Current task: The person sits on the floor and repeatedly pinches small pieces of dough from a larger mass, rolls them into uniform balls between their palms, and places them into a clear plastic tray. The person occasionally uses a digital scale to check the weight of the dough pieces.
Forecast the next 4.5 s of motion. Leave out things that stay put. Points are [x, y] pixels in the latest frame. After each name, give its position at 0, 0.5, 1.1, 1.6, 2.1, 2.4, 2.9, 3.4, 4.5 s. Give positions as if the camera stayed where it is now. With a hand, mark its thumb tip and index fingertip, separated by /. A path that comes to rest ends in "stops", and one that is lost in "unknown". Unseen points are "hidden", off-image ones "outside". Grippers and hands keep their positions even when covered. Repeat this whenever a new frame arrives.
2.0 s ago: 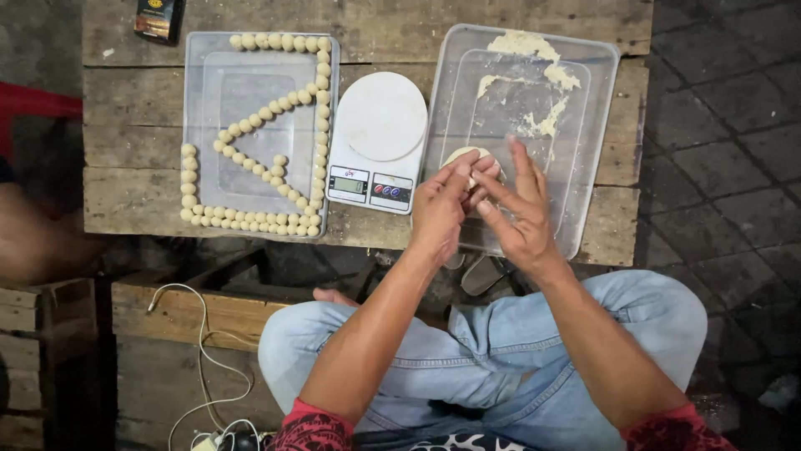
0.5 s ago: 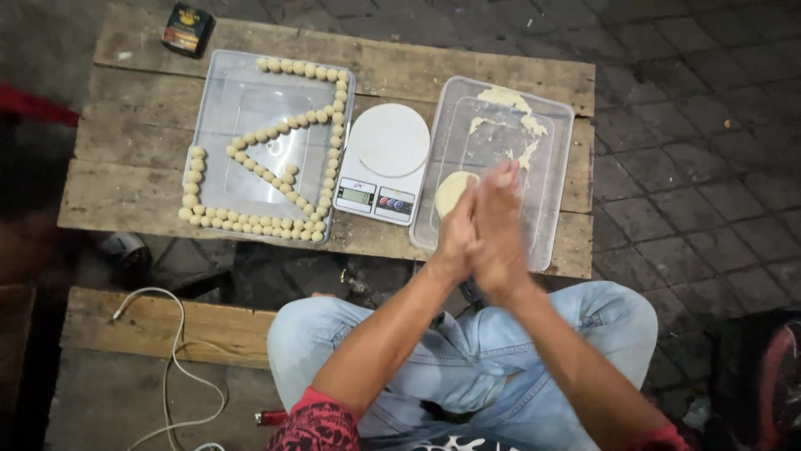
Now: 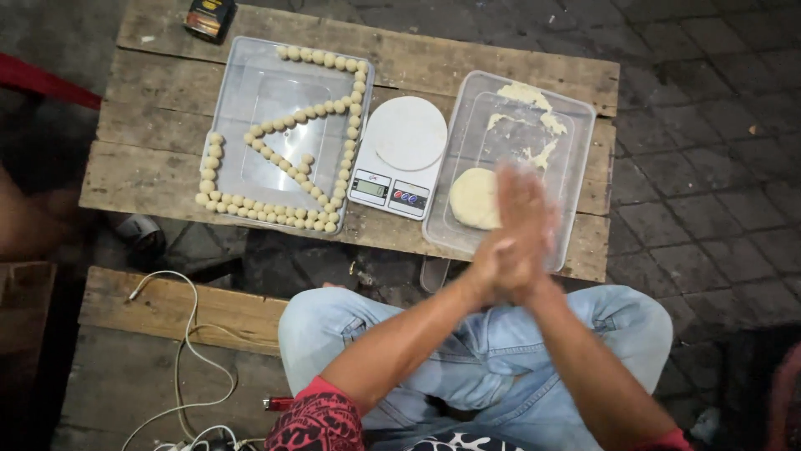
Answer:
small dough ball: hidden hidden [366, 117] [301, 130] [311, 145] stops
left hand: [492, 250]/[492, 185] [530, 226]/[539, 226] [388, 119]/[384, 106] [311, 133]/[300, 123] [306, 149]/[307, 150] [308, 152]/[305, 148] [486, 252]/[486, 244] [555, 156]/[540, 136] [534, 169]/[540, 150]
right hand: [504, 211]/[523, 164] [540, 190]/[571, 139] [448, 320]/[453, 287] [452, 317]/[451, 294] [449, 315]/[448, 296] [447, 314]/[447, 300] [540, 245]/[545, 236] [570, 190]/[598, 175] [568, 189]/[599, 171]

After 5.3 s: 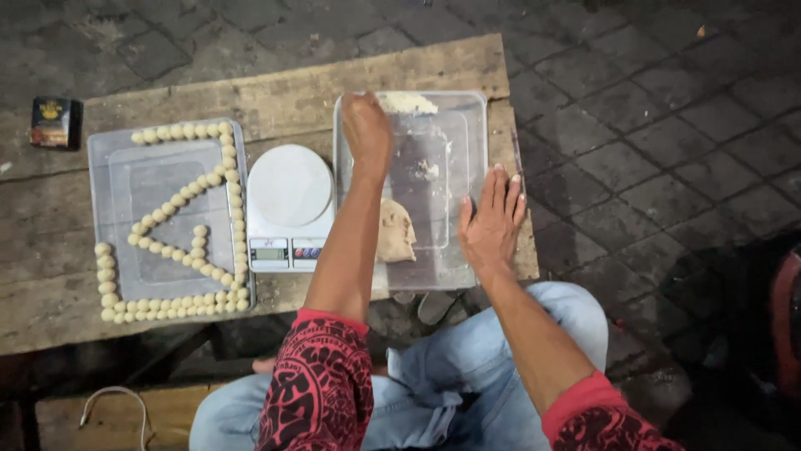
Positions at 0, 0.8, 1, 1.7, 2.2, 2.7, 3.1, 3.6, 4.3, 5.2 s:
left hand: [372, 102]/[377, 108] [416, 99]/[389, 90] [395, 101]/[395, 89] [414, 96]/[404, 101] [402, 98]/[397, 88] [383, 117]/[384, 110] [370, 139]/[376, 136] [400, 129]/[402, 127] [415, 98]/[423, 99] [409, 270]/[404, 248]
right hand: [464, 200]/[491, 171] [468, 197]/[494, 168] [468, 197]/[495, 168] [464, 199]/[491, 171] [467, 196]/[493, 167] [463, 197]/[491, 170] [462, 198]/[489, 172] [462, 198]/[490, 171] [464, 195]/[490, 167] [391, 306]/[404, 274]

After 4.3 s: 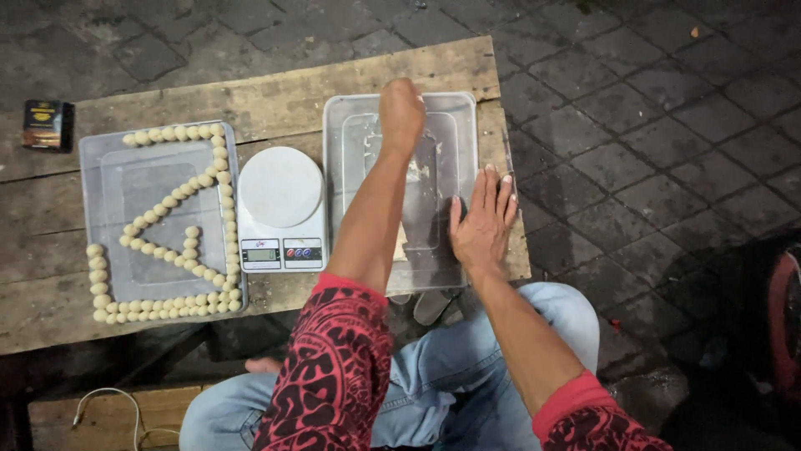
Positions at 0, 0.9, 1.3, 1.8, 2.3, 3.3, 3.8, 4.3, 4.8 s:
small dough ball: hidden [393, 276] [399, 251] [391, 219] [386, 215] [407, 202] [386, 214] [397, 213] [382, 218]
left hand: [409, 103]/[417, 104] [399, 275]/[394, 252] [403, 268]/[399, 239] [371, 240]/[381, 222] [369, 243]/[373, 217] [361, 232]/[349, 203] [365, 242]/[347, 204] [348, 231]/[335, 204] [380, 237]/[364, 217]
right hand: [458, 200]/[483, 171] [381, 311]/[393, 279] [402, 260]/[403, 248] [392, 225]/[396, 217] [394, 220]/[393, 204] [403, 204]/[410, 192] [379, 229]/[388, 203] [387, 220]/[393, 204] [394, 216]/[387, 203]

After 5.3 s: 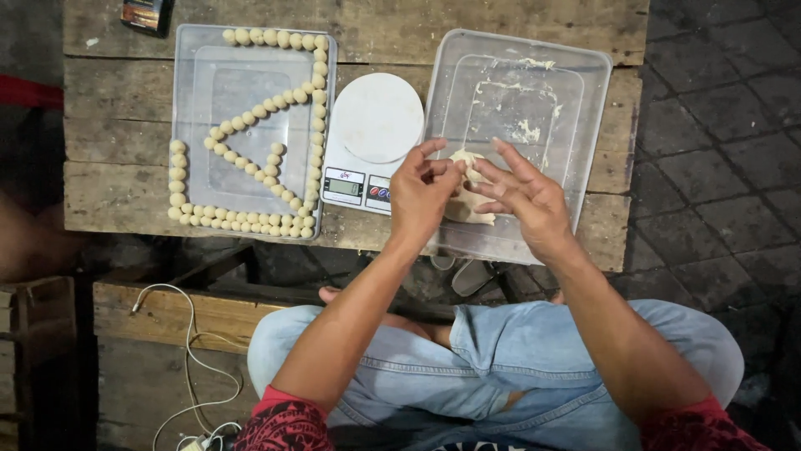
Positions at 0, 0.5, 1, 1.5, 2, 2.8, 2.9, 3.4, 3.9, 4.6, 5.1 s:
small dough ball: [466, 167] [476, 160] [488, 172] [509, 163] [477, 167] hidden hidden hidden [505, 211] hidden hidden
left hand: [464, 168]/[455, 150] [483, 179]/[475, 146] [476, 180]/[472, 172] [468, 157]/[471, 150] [463, 162]/[472, 156] [504, 223]/[509, 206] [451, 237]/[449, 191] [505, 254]/[499, 198] [497, 192]/[499, 150] [484, 178]/[502, 189] [455, 258]/[435, 160]
right hand: [497, 189]/[498, 144] [533, 186]/[508, 139] [474, 202]/[486, 161] [502, 178]/[520, 148] [473, 195]/[488, 161] [481, 210]/[487, 153] [465, 219]/[473, 168] [503, 206]/[502, 137] [561, 179]/[541, 111] [481, 212]/[476, 142] [487, 200]/[486, 129]

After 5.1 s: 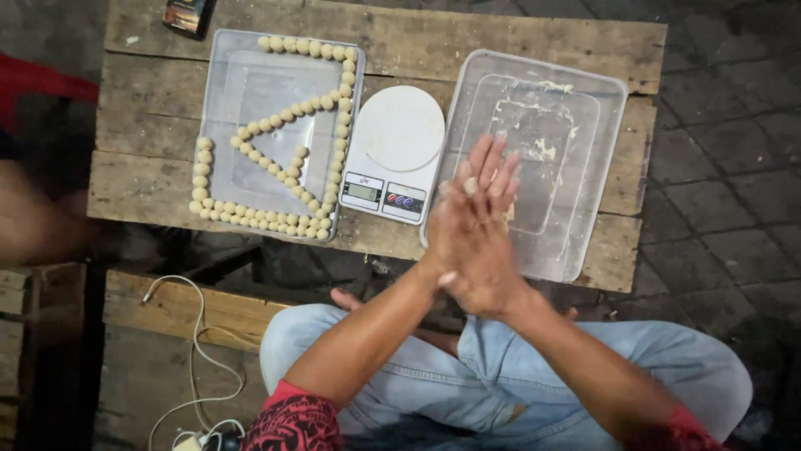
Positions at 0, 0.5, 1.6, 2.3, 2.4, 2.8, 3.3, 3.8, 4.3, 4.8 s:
small dough ball: hidden hidden hidden [455, 173] [427, 155] [296, 119] [297, 139] [303, 143] stops
left hand: [472, 267]/[458, 171] [512, 259]/[517, 221] [503, 202]/[516, 192] [469, 170]/[465, 158] [442, 152]/[434, 140] [319, 118]/[303, 107] [304, 144]/[295, 130] [308, 150]/[296, 129] stops
right hand: [508, 212]/[511, 144] [479, 229]/[485, 168] [487, 221]/[490, 157] [545, 227]/[557, 221] [544, 215]/[551, 213] [531, 207]/[536, 205] [524, 210]/[530, 207] stops

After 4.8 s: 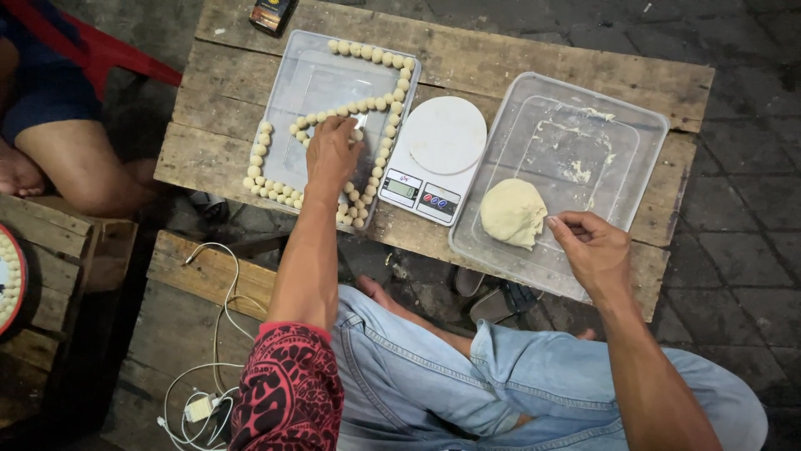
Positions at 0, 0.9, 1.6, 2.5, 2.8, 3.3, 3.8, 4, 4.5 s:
small piece of dough: hidden hidden hidden [540, 205] [541, 207] [553, 206] [556, 188] [549, 192] [551, 199]
left hand: [359, 144]/[353, 123] [360, 148]/[351, 122] [407, 130]/[407, 128] [534, 253]/[530, 194] [537, 249]/[530, 191] [535, 247]/[524, 188] [558, 210]/[548, 178] [547, 202]/[545, 184] [545, 212]/[543, 203]
right hand: [549, 221]/[554, 219] [550, 220]/[555, 218] [560, 218]/[564, 206] [533, 205]/[543, 195] [539, 209]/[545, 198] [558, 206]/[569, 194] [566, 198]/[572, 187] [555, 201]/[562, 192] [549, 202]/[565, 195]

